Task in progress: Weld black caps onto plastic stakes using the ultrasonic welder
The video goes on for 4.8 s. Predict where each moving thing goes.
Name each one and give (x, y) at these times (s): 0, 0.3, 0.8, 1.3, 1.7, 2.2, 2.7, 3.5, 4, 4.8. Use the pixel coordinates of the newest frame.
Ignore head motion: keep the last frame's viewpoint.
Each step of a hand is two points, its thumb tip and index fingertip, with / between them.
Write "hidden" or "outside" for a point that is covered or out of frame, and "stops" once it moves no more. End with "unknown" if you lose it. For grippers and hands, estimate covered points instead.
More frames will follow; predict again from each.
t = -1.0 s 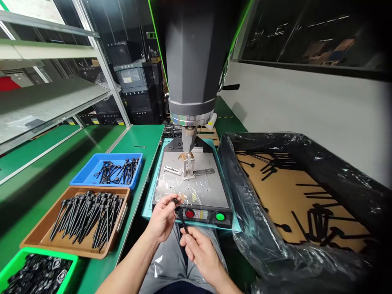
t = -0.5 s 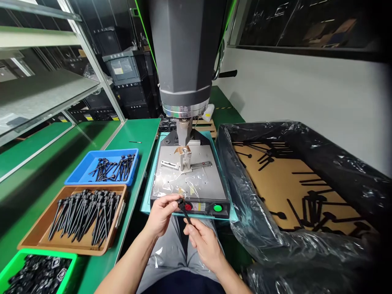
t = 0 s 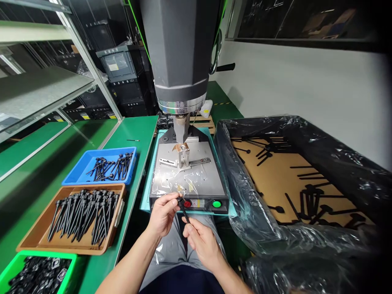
black plastic stake: (186, 214) (187, 213) (189, 213) (193, 199) (191, 184) (184, 153) (183, 154) stops
small black cap: (180, 197) (181, 197) (185, 199) (187, 186) (186, 170) (182, 145) stops
clear plastic film sheet: (178, 220) (178, 220) (178, 220) (178, 220) (178, 220) (178, 220) (178, 220) (183, 206) (184, 202) (177, 161)
left hand: (177, 201)/(177, 196) (178, 199)/(177, 194) (186, 206)/(185, 195) (188, 195)/(187, 184) (186, 171)/(184, 167) (182, 148)/(181, 144) (181, 147)/(182, 146) (158, 160)/(158, 157) (155, 171)/(153, 173) (146, 157)/(144, 158)
right hand: (187, 223)/(180, 222) (190, 222)/(183, 220) (191, 221)/(185, 225) (196, 204)/(191, 198) (194, 188)/(191, 181) (206, 210)/(204, 206) (207, 222)/(204, 215) (210, 178)/(209, 175) (199, 166)/(202, 168) (204, 152)/(208, 149)

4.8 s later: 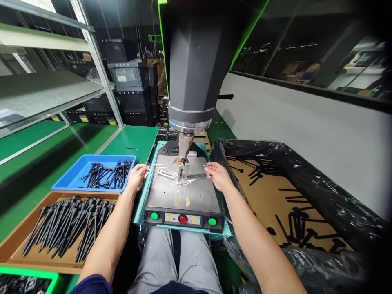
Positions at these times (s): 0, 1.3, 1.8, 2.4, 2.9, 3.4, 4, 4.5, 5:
clear plastic film sheet: (176, 173) (176, 155) (176, 157) (179, 167) (185, 200) (182, 194) stops
left hand: (148, 167)/(145, 167) (153, 145)/(151, 146) (155, 148)/(154, 149) (147, 153)/(146, 154) (144, 221)/(137, 215) (153, 217)/(139, 210) (152, 218)/(140, 210) (150, 220)/(136, 210) (144, 215)/(137, 208)
right hand: (204, 168)/(207, 165) (195, 144)/(200, 146) (195, 147)/(200, 149) (212, 156)/(213, 158) (222, 232)/(225, 229) (214, 224)/(222, 220) (216, 225)/(222, 221) (213, 226)/(217, 222) (207, 223)/(211, 221)

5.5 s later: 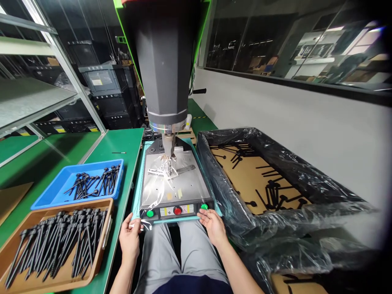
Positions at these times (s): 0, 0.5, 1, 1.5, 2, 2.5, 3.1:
clear plastic film sheet: (170, 189) (176, 205) (179, 226) (182, 232) (178, 225) (171, 221) (171, 187)
left hand: (140, 217)/(132, 213) (144, 242)/(138, 231) (145, 270)/(143, 263) (154, 272)/(153, 267) (134, 232)/(133, 234) (133, 220)/(135, 225) (145, 187)/(143, 187)
right hand: (207, 212)/(207, 213) (220, 232)/(222, 231) (229, 262)/(230, 254) (230, 265)/(233, 260) (215, 236)/(216, 227) (169, 191)/(168, 186) (191, 173)/(195, 173)

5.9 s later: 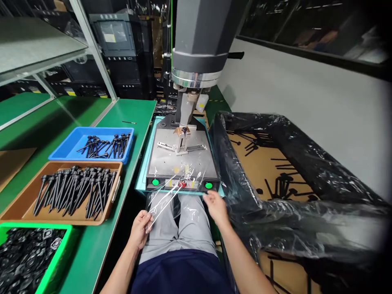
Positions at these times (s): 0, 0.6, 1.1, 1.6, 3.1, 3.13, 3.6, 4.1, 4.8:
black plastic stake: (182, 139) (182, 139) (182, 139) (182, 139) (181, 139) (181, 139) (189, 144) (182, 177) (170, 187)
small black cap: (184, 130) (184, 130) (184, 130) (184, 130) (183, 130) (183, 129) (189, 143) (189, 170) (175, 178)
clear plastic film sheet: (179, 194) (180, 196) (181, 201) (180, 203) (177, 198) stops
left hand: (150, 213)/(148, 218) (148, 212)/(145, 217) (152, 216)/(147, 217) (154, 199)/(151, 200) (150, 204)/(146, 198) (150, 204)/(146, 198) (158, 199)/(159, 195) (184, 183)/(183, 182) (176, 188)/(177, 190)
right hand: (205, 192)/(207, 190) (212, 212)/(214, 214) (213, 222)/(217, 226) (213, 210)/(214, 208) (183, 131)/(181, 129) (183, 131)/(181, 129) (186, 146)/(186, 140) (188, 173)/(190, 169) (172, 184)/(174, 177)

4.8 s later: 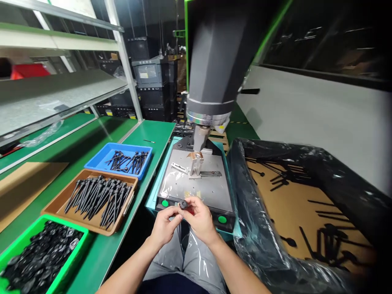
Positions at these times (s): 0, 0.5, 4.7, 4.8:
black plastic stake: (178, 212) (147, 213) hidden hidden
small black cap: (184, 204) (143, 197) hidden hidden
black plastic stake: hidden hidden (221, 245) (198, 233)
left hand: (183, 215)/(185, 217) (144, 227)/(144, 228) unknown
right hand: (180, 210)/(182, 202) (167, 213)/(170, 196) (224, 232)/(218, 225) (199, 228)/(193, 226)

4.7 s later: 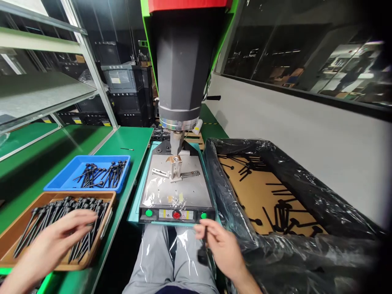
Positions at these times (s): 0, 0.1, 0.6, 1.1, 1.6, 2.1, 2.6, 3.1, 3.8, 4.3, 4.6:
black plastic stake: (203, 245) (182, 238) (171, 226) (172, 223) (171, 222) (174, 223) (179, 219) (185, 210) (178, 168) stops
small black cap: hidden hidden (163, 211) (166, 208) (165, 207) (169, 208) (174, 207) (181, 201) (175, 159) stops
right hand: (205, 231)/(200, 225) (183, 233)/(177, 232) (173, 234)/(169, 240) (174, 232)/(169, 230) (172, 230)/(170, 234) (175, 230)/(173, 236) (178, 224)/(177, 230) (182, 212)/(176, 212) (196, 228)/(190, 229) (192, 243)/(188, 243) (192, 243)/(187, 242)

